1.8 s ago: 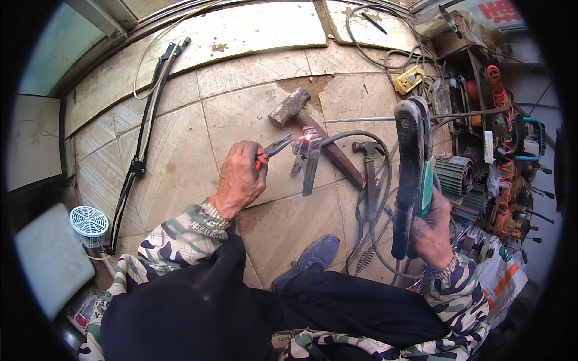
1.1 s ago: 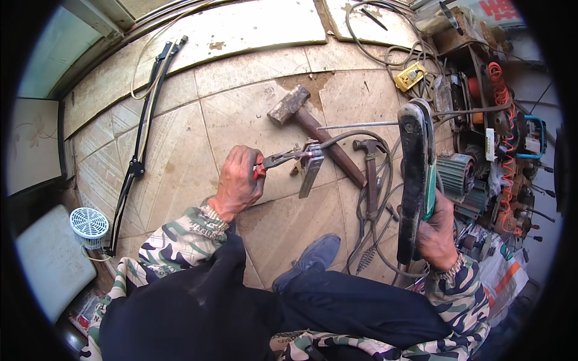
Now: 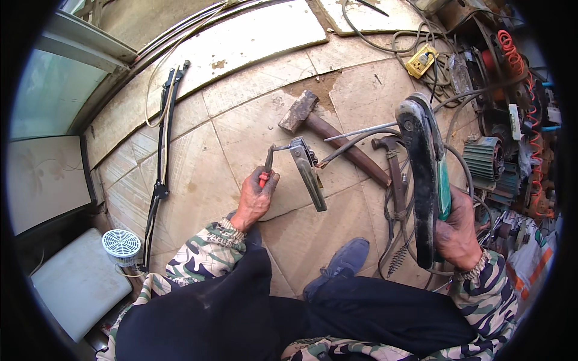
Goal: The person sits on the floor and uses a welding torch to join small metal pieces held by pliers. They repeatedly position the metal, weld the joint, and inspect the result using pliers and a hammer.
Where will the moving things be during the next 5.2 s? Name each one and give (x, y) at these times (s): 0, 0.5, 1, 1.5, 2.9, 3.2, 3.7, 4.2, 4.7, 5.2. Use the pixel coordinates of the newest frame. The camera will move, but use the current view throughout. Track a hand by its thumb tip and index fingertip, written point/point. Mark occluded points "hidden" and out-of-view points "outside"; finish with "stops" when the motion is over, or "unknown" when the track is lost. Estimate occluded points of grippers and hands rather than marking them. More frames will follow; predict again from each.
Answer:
red-handled needle-nose pliers: (266, 171) (264, 173) (270, 177) (278, 180) stops
metal welding ground clamp: (307, 171) (294, 174) stops
green and black welding electrode holder: (428, 171) (421, 170) (414, 169) (396, 159) (355, 155) (354, 153) (353, 153) (352, 153) (353, 154) (361, 149)
left hand: (276, 176)/(272, 181) (274, 175)/(274, 185) (278, 179)/(277, 189) (281, 182)/(286, 194) stops
right hand: (428, 213)/(421, 194) (424, 208)/(414, 189) (421, 206)/(409, 187) (405, 199)/(393, 182) (363, 188)/(360, 178) (358, 183)/(357, 176) (354, 180)/(356, 176) (354, 181)/(356, 178) (354, 183)/(353, 176) (367, 180)/(359, 167)

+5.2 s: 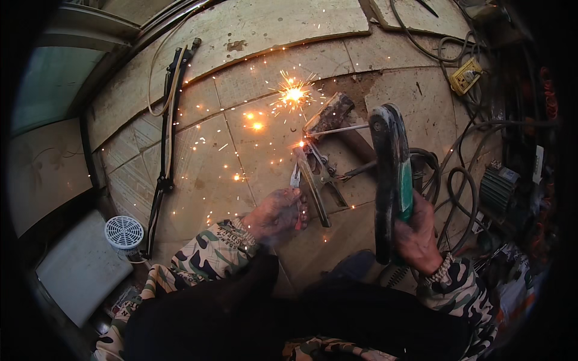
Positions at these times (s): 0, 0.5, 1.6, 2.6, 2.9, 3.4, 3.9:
green and black welding electrode holder: (394, 177) (385, 177) (397, 172) (425, 214) (417, 202) (402, 180) (400, 174)
right hand: (393, 215)/(386, 195) (379, 212)/(382, 205) (391, 208)/(387, 191) (406, 235)/(405, 225) (404, 229)/(401, 215) (394, 216)/(396, 208) (389, 211)/(390, 199)

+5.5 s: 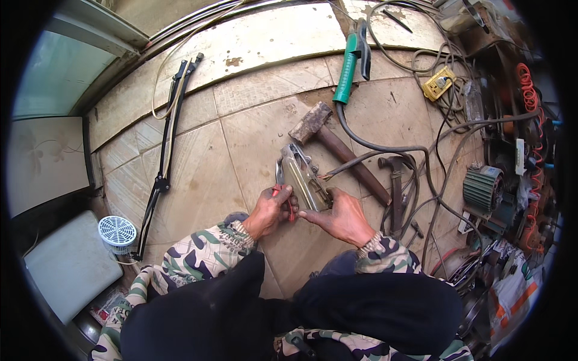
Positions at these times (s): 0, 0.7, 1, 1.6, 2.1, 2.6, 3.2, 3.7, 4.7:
red-handled needle-nose pliers: (279, 182) (273, 179) (255, 180) (230, 206) (243, 193) (237, 191) (224, 191) (241, 183) (240, 181)
small metal rod workpiece: (284, 153) (283, 146) (269, 144) (259, 177) (267, 166) (257, 162) (253, 152) (253, 152) (252, 167)
metal welding ground clamp: (302, 178) (312, 174) (320, 193) (319, 198) stops
left hand: (289, 185)/(291, 193) (286, 183)/(286, 193) (268, 187)/(268, 197) (237, 210)/(228, 211) (251, 201)/(243, 206) (245, 203)/(245, 208) (230, 198)/(230, 207) (243, 187)/(251, 190) (236, 195)/(228, 195)
right hand: (303, 215)/(330, 200) (320, 207)/(332, 199) (329, 219)/(346, 202) (323, 227)/(334, 219) (329, 244)/(335, 242) (329, 243)/(334, 243) (325, 252)/(330, 252) (320, 252)/(326, 251) (320, 250)/(324, 251)

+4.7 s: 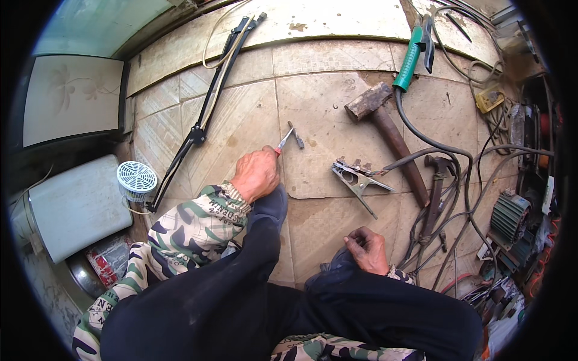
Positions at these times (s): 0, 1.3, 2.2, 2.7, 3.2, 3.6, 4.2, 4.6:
red-handled needle-nose pliers: (279, 149) (264, 141) (273, 123) (278, 148) (291, 170) (293, 169) (301, 175) (305, 176)
small metal rod workpiece: (296, 135) (296, 134) (303, 136) (305, 118) (306, 144) (307, 142) (332, 149) (338, 156)
left hand: (273, 162)/(263, 161) (258, 149)/(244, 161) (265, 132)/(253, 133) (283, 162)/(280, 166) (290, 171)/(300, 185) (295, 168)/(308, 182) (305, 186)/(296, 185) (304, 186)/(299, 182)
right hand: (346, 239)/(350, 240) (347, 238)/(351, 239) (345, 240)/(348, 242) (350, 241)/(353, 243) (354, 248)/(355, 251) (352, 246)/(354, 249) (352, 241)/(355, 245) (351, 239)/(356, 245)

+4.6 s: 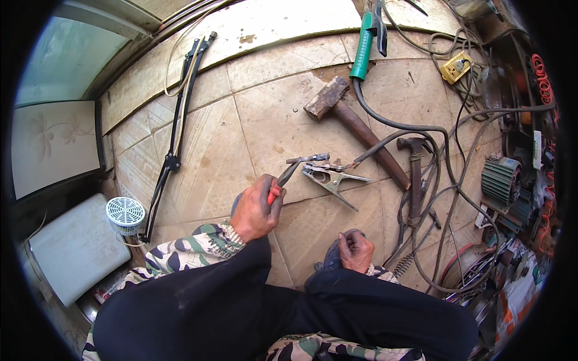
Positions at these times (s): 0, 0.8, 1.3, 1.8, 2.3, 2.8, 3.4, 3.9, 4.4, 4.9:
red-handled needle-nose pliers: (279, 183) (273, 180) (262, 176) (230, 156) (262, 160) (267, 158) (269, 156) (264, 156) stops
small metal rod workpiece: (309, 158) (305, 157) (294, 152) (265, 135) (289, 143) (293, 145) (295, 144) (294, 141) (290, 140) (285, 137)
chipping hammer with spring handle: (418, 245) (418, 245) (418, 245) (423, 242) (422, 241) (333, 179) (332, 172) (333, 170) (328, 169) (321, 169)
left hand: (280, 193)/(275, 190) (273, 188)/(269, 182) (269, 184)/(264, 185) (235, 160)/(232, 160) (262, 170)/(254, 163) (260, 167)/(256, 157) (261, 164)/(257, 155) (258, 166)/(252, 158) (263, 172)/(254, 170) (262, 170)/(256, 175)
right hand: (340, 235)/(346, 240) (339, 235)/(345, 240) (333, 231)/(338, 235) (385, 254)/(394, 256) (407, 257)/(404, 260) (342, 213)/(351, 205) (337, 205)/(343, 200) (336, 204)/(344, 198) (335, 202)/(343, 200) (328, 201)/(340, 202)

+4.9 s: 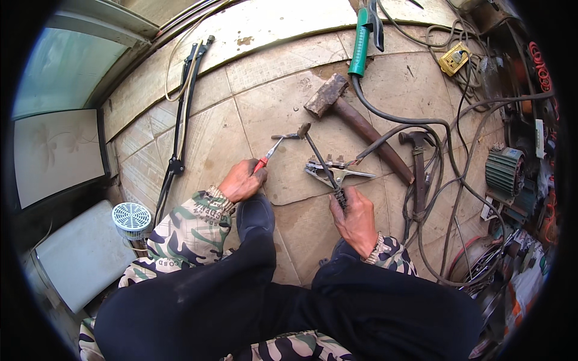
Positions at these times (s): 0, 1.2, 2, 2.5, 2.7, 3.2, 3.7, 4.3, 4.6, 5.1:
red-handled needle-nose pliers: (265, 160) (237, 146) (239, 148) (252, 159) (254, 159) (254, 146) (257, 157) (267, 161) (266, 160) (258, 169)
small metal rod workpiece: (286, 136) (271, 130) (275, 129) (284, 136) (284, 136) (287, 135) (287, 134) (285, 133) (285, 132) (287, 141)
chipping hammer with spring handle: (323, 166) (389, 223) (388, 245) (388, 245) (388, 245) (388, 245) hidden hidden hidden hidden
red-handled combination pliers: hidden hidden (462, 284) (469, 308) (458, 259) (383, 218) (320, 183) (316, 173) (313, 177) (302, 171)
left hand: (264, 170)/(259, 175) (234, 150)/(224, 160) (240, 159)/(234, 163) (250, 171)/(245, 179) (255, 170)/(251, 177) (246, 154)/(242, 165) (250, 157)/(250, 176) (257, 166)/(269, 180) (259, 163)/(268, 179) (257, 174)/(252, 195)
right hand: (332, 198)/(343, 199) (375, 244)/(386, 241) (459, 283)/(462, 283) (466, 314)/(470, 305) (455, 282)/(455, 271) (401, 245)/(394, 242) (330, 215)/(335, 213) (320, 200)/(326, 203) (317, 202)/(324, 207) (305, 198)/(315, 196)

